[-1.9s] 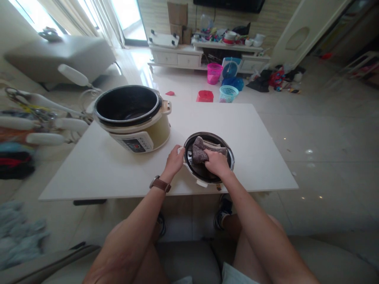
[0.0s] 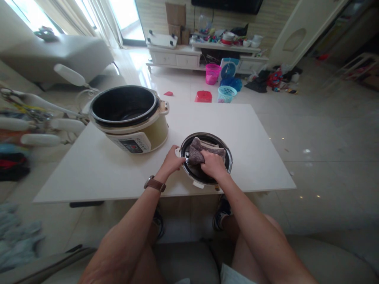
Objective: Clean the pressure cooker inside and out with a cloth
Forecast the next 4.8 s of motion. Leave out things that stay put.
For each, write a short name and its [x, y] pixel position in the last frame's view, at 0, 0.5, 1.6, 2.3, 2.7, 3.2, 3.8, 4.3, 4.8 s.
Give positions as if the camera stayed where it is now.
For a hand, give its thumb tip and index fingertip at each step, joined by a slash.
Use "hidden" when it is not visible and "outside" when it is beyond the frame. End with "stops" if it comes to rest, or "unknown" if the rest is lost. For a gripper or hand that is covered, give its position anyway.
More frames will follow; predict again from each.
purple-grey patterned cloth: [202, 151] [202, 151] [201, 151] [201, 151] [201, 151] [201, 151] [200, 148] [200, 159] [220, 139]
left hand: [185, 160]/[182, 151] [184, 159]/[182, 151] [184, 159]/[182, 151] [184, 160]/[182, 151] [184, 160]/[182, 151] [184, 160]/[182, 151] [187, 159]/[184, 152] [186, 150]/[185, 151] [185, 147]/[185, 150]
right hand: [204, 162]/[201, 157] [203, 162]/[201, 157] [203, 163]/[201, 156] [203, 163]/[201, 156] [203, 163]/[200, 156] [203, 163]/[201, 157] [204, 157]/[202, 150] [201, 157]/[198, 156] [218, 144]/[217, 136]

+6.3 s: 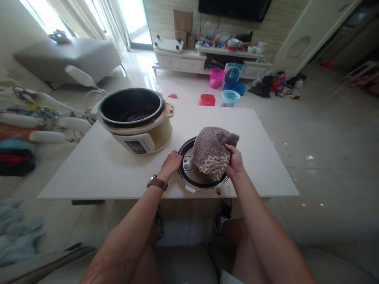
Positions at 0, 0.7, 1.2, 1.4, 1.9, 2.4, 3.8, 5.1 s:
purple-grey patterned cloth: [213, 151] [213, 142] [187, 136] [202, 157] [204, 157] [192, 146] [201, 157] [199, 164]
left hand: [181, 157]/[180, 156] [204, 155]/[208, 152] [190, 149]/[192, 144] [200, 169]/[209, 162] [204, 172]/[216, 163] [187, 151]/[191, 146] [200, 165]/[207, 151] [191, 164]/[197, 157]
right hand: [223, 144]/[219, 143] [217, 142]/[217, 140] [228, 148]/[229, 146] [224, 149]/[223, 148] stops

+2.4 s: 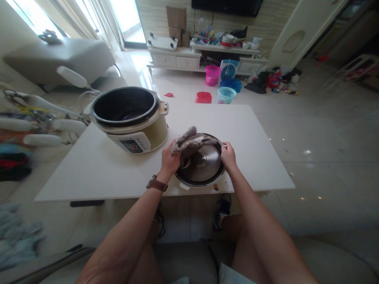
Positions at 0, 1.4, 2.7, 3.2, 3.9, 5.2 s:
purple-grey patterned cloth: [187, 143] [197, 154] [195, 161] [174, 143] [175, 149] hidden
round pressure cooker lid: [200, 160] [192, 159] [194, 158] [222, 148] [236, 127] hidden
left hand: [183, 149]/[186, 143] [196, 162]/[203, 147] [187, 161]/[193, 154] [166, 142]/[173, 137] [170, 146]/[175, 143] unknown
right hand: [223, 145]/[219, 144] [217, 145]/[215, 145] [218, 144]/[217, 144] [245, 148]/[246, 146] [246, 133]/[252, 129] unknown

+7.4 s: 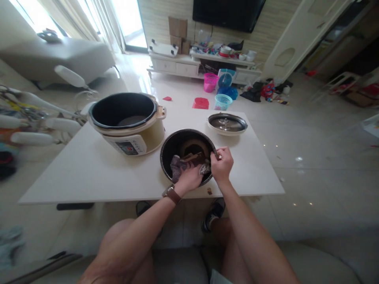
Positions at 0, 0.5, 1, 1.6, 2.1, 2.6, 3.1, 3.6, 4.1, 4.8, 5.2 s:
purple-grey patterned cloth: [187, 165] [184, 164] [181, 158] [192, 164] [183, 162] [193, 166] [183, 163] [197, 167] [188, 166] [194, 168] [187, 167]
left hand: [202, 174]/[204, 167] [190, 176]/[196, 169] [187, 174]/[193, 171] [206, 171]/[209, 166] [190, 172]/[198, 165] [206, 172]/[214, 169] [188, 174]/[194, 172] [205, 174]/[213, 168] [191, 178]/[198, 178] [204, 176]/[212, 177] [191, 178]/[198, 180]
right hand: [214, 152]/[215, 159] [215, 156]/[217, 163] [213, 156]/[211, 140] [213, 158]/[210, 145] [214, 156]/[211, 140] [214, 157]/[212, 145] [215, 159]/[211, 144] [214, 161]/[211, 148] [218, 154]/[214, 141] [216, 154]/[214, 147] [217, 155]/[210, 141]

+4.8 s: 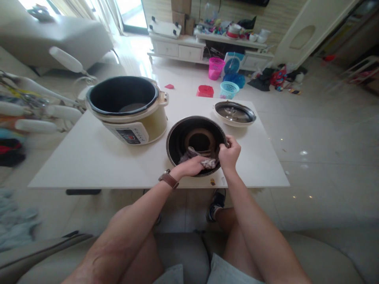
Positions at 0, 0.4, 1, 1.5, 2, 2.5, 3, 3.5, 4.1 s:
purple-grey patterned cloth: [198, 159] [191, 158] [208, 158] [186, 151] [193, 156] [197, 158] [192, 157] [209, 155] [191, 157]
left hand: [208, 167]/[216, 168] [195, 169]/[201, 170] [215, 166]/[221, 163] [191, 164]/[199, 163] [204, 168]/[212, 168] [207, 168]/[214, 170] [195, 171]/[203, 170] [212, 161]/[218, 152] [193, 168]/[201, 167]
right hand: [221, 145]/[220, 137] [223, 145]/[216, 131] [222, 145]/[217, 134] [219, 146]/[215, 133] [219, 144]/[213, 128] [221, 142]/[216, 131] [223, 143]/[217, 128] [221, 143]/[217, 131] [221, 142]/[220, 140]

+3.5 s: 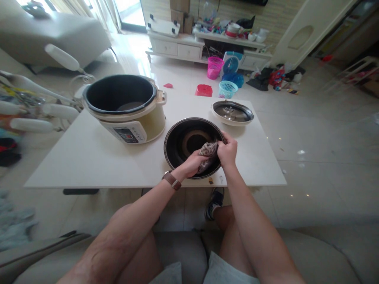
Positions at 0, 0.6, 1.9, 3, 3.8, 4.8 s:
purple-grey patterned cloth: [207, 154] [189, 156] [195, 153] [188, 155] hidden [193, 161]
left hand: [210, 159]/[216, 151] [191, 167]/[199, 166] [197, 165]/[209, 162] [191, 167]/[202, 165] unknown
right hand: [218, 142]/[215, 130] [219, 141]/[218, 139] [217, 143]/[214, 132] [213, 142]/[209, 131] [213, 142]/[209, 130] [216, 142]/[214, 132]

